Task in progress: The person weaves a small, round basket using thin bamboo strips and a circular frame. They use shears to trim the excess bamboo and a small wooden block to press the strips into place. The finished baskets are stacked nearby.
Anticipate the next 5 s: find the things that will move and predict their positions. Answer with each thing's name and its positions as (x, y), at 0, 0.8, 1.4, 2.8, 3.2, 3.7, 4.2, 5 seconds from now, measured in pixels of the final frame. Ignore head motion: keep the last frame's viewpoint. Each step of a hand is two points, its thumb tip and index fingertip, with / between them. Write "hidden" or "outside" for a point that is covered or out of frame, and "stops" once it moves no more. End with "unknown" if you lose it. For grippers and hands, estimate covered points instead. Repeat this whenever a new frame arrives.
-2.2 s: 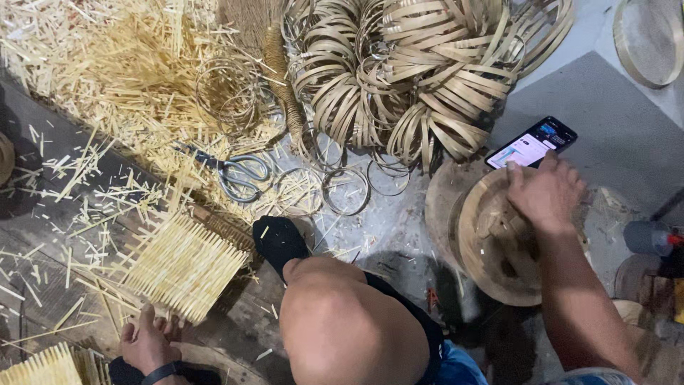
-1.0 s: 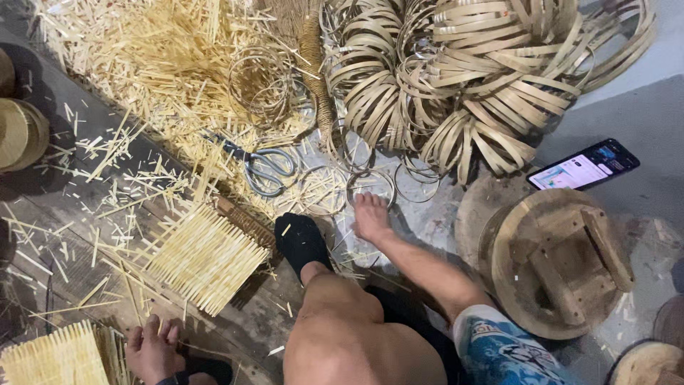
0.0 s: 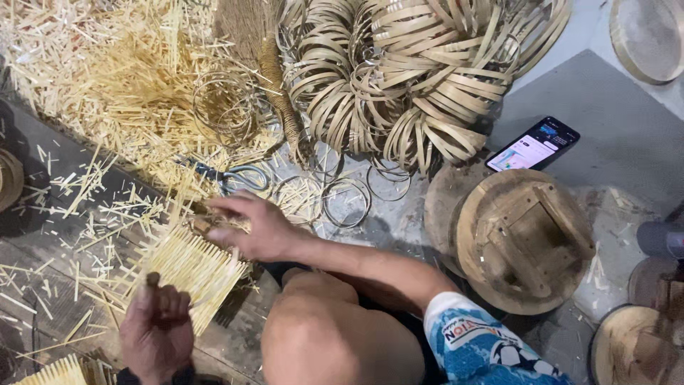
thin bamboo rim hoop: (153, 294) (141, 343) (69, 344) (202, 274) (221, 261) stops
left hand: (139, 283)/(161, 281) (14, 329)/(64, 297) (21, 341)/(56, 318) (141, 283)/(158, 293) (187, 281)/(184, 282) (199, 282)/(195, 284) (199, 277)/(193, 282) (201, 276)/(194, 280)
right hand: (210, 239)/(203, 217) (94, 357)/(62, 361) (71, 354)/(44, 343) (182, 225)/(204, 242) (223, 230)/(225, 223) (227, 234)/(227, 224) stops

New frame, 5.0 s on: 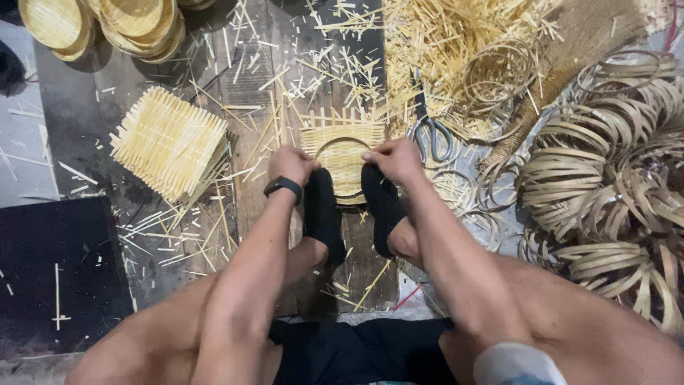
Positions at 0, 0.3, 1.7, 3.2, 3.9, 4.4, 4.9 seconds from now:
metal shears with blue-grey handles: (424, 123) (424, 123) (424, 123) (424, 123) (424, 123) (420, 126) (435, 175)
thin bamboo rim hoop: (344, 168) (347, 167) (348, 173) hidden (347, 184) (345, 165) (343, 163)
woven bamboo mat: (343, 158) (352, 153) (351, 158) (366, 152) (355, 175) (355, 155) (351, 156)
round wooden press with block handle: hidden hidden hidden (342, 148) (350, 183) (346, 164) (346, 163)
left hand: (318, 161)/(311, 157) (348, 141)/(348, 134) (346, 134)/(342, 133) (358, 171)/(354, 157) (366, 195)/(341, 161) (361, 182)/(352, 146) (344, 183)/(353, 149)
right hand: (371, 154)/(377, 152) (340, 186)/(344, 206) (361, 150)/(370, 164) (457, 157)/(465, 154) (431, 167)/(434, 163) (416, 165)/(432, 148) (425, 201)/(438, 196)

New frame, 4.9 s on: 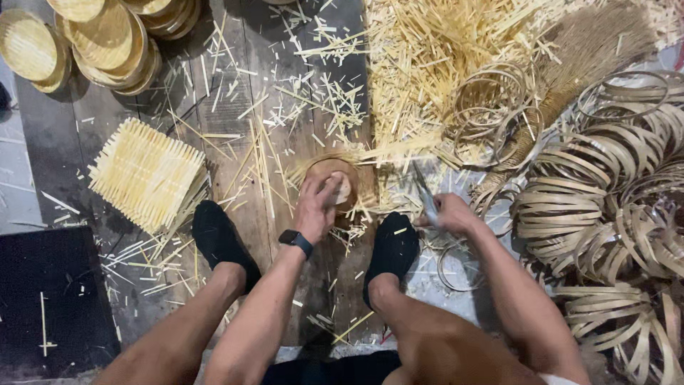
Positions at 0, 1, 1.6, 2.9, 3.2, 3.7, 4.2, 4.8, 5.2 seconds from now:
metal shears with blue-grey handles: (426, 199) (427, 153) (408, 189) (406, 184) (391, 181) (397, 185) (399, 182) stops
thin bamboo rim hoop: (330, 186) (334, 183) (345, 189) (339, 192) (339, 190) (344, 190) (341, 188) stops
woven bamboo mat: (333, 186) (339, 181) (350, 189) (342, 190) (340, 189) (344, 187) (342, 187) stops
round wooden press with block handle: (333, 186) (334, 185) (346, 190) (339, 189) (342, 187) (347, 187) (344, 190) stops
left hand: (332, 207)/(341, 173) (351, 195)/(315, 171) (357, 210)/(344, 174) (353, 197)/(321, 170) (356, 191)/(326, 169) (362, 194)/(331, 170) (356, 204)/(343, 171) (355, 201)/(326, 173) (345, 207)/(335, 170)
right hand: (418, 223)/(433, 217) (419, 166)/(437, 164) (420, 199)/(431, 188) (420, 190)/(428, 177) (402, 190)/(418, 176) (404, 198)/(422, 182) (407, 192)/(422, 178) stops

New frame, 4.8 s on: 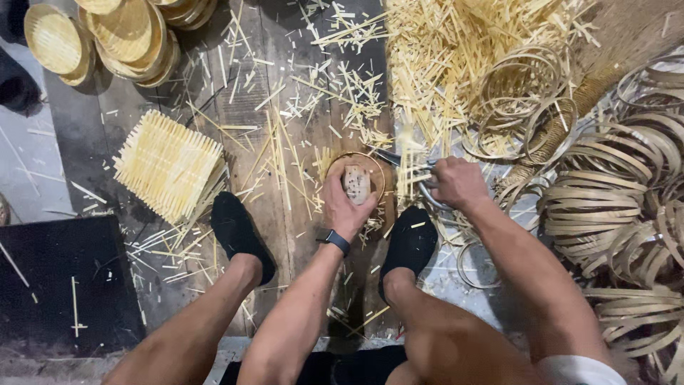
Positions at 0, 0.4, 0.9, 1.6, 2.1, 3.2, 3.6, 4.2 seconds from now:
metal shears with blue-grey handles: (415, 169) (414, 171) (413, 170) (408, 169) (430, 143) (435, 148) stops
thin bamboo rim hoop: (355, 181) (354, 181) (357, 182) (356, 183) (361, 192) (358, 196) (359, 197) (355, 192)
woven bamboo mat: (353, 181) (355, 178) (358, 180) (356, 184) (361, 194) (358, 197) (359, 198) (356, 193)
round wooden press with block handle: (356, 183) (358, 182) (358, 183) (358, 184) (359, 197) stops
left hand: (372, 194)/(343, 166) (362, 200)/(353, 162) (377, 198)/(366, 166) (362, 207)/(374, 185) (346, 168)/(344, 163) (333, 193)/(338, 190) (343, 206)/(345, 201) (340, 195)/(341, 189)
right hand: (430, 184)/(443, 170) (431, 183)/(443, 172) (423, 182)/(442, 168) (427, 177)/(437, 167) (414, 180)/(429, 171) (387, 195)/(383, 196) (384, 195)/(384, 198) (383, 190)/(384, 190)

